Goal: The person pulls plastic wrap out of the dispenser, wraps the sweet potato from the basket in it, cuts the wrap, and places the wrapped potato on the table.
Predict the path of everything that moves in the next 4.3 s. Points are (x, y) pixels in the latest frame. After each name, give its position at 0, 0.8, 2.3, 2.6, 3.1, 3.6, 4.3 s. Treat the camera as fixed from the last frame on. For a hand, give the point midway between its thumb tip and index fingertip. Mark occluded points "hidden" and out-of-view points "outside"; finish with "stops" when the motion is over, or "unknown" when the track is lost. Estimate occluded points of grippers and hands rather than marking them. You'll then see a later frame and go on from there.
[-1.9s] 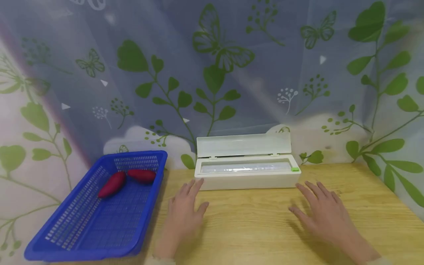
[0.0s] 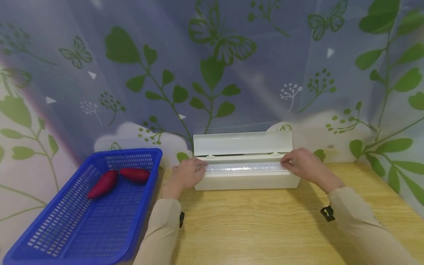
clear plastic wrap: (244, 168) (244, 168) (241, 167) (242, 166) (241, 163) (242, 161) (243, 156)
left hand: (207, 163) (206, 163) (206, 160) (204, 158) (202, 153) (200, 148) (200, 141)
right hand: (277, 164) (276, 164) (275, 163) (277, 159) (278, 151) (280, 147) (282, 139)

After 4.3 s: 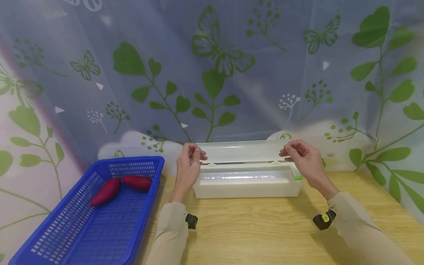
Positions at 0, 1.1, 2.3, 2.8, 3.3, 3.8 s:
clear plastic wrap: (243, 163) (242, 156) (242, 149) (243, 145) (243, 143) (243, 141)
left hand: (201, 148) (197, 141) (194, 130) (193, 126) (192, 121) (191, 118)
right hand: (282, 147) (281, 136) (285, 125) (287, 121) (288, 116) (290, 113)

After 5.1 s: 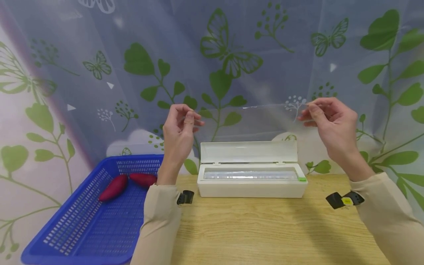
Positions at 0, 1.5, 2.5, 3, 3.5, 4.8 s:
clear plastic wrap: (249, 138) (252, 161) (254, 182) (257, 195) (260, 219) (260, 231)
left hand: (194, 113) (198, 155) (206, 164) (214, 183) (220, 214) (217, 244)
right hand: (303, 109) (313, 155) (303, 171) (304, 193) (308, 227) (302, 227)

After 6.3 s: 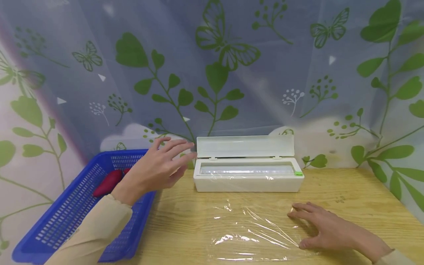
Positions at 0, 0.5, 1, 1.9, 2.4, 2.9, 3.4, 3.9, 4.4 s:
purple-red sweet potato: (127, 172) (127, 172) (127, 172) (127, 172) (150, 173) (144, 161) (120, 157) (118, 145) (122, 134)
left hand: (192, 159) (171, 152) (153, 160) (150, 177) (147, 178) (143, 163) (122, 158) (117, 144) (120, 130)

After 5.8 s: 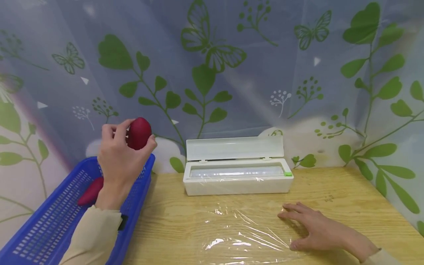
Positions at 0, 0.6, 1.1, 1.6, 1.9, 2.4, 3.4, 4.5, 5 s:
purple-red sweet potato: (137, 135) (176, 158) (210, 184) (234, 208) (240, 214) (242, 216) (242, 230) stops
left hand: (146, 129) (185, 153) (218, 178) (239, 202) (245, 207) (247, 210) (212, 250) (205, 255) (200, 252)
right hand: (280, 226) (279, 225) (279, 225) (279, 225) (279, 226) (279, 225) (286, 228) (297, 242) (301, 243)

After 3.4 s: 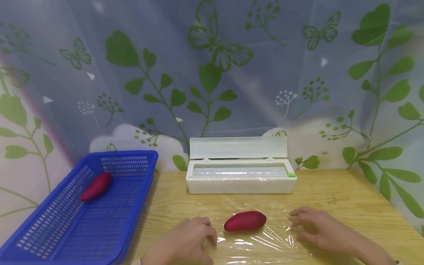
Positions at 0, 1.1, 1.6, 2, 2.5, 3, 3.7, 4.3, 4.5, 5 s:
purple-red sweet potato: (245, 222) (245, 222) (245, 222) (245, 222) (247, 227) (244, 213) (241, 202) stops
clear plastic wrap: (249, 232) (249, 227) (249, 225) (249, 225) (249, 218) (247, 209) (245, 202) (244, 202) (244, 201) (242, 198)
left hand: (215, 248) (207, 253) (202, 250) (202, 249) (200, 229) (199, 207) (200, 189) (199, 188) (198, 183) (233, 195)
right hand: (288, 229) (299, 243) (303, 244) (303, 243) (301, 231) (295, 211) (287, 194) (280, 192) (282, 192) (252, 195)

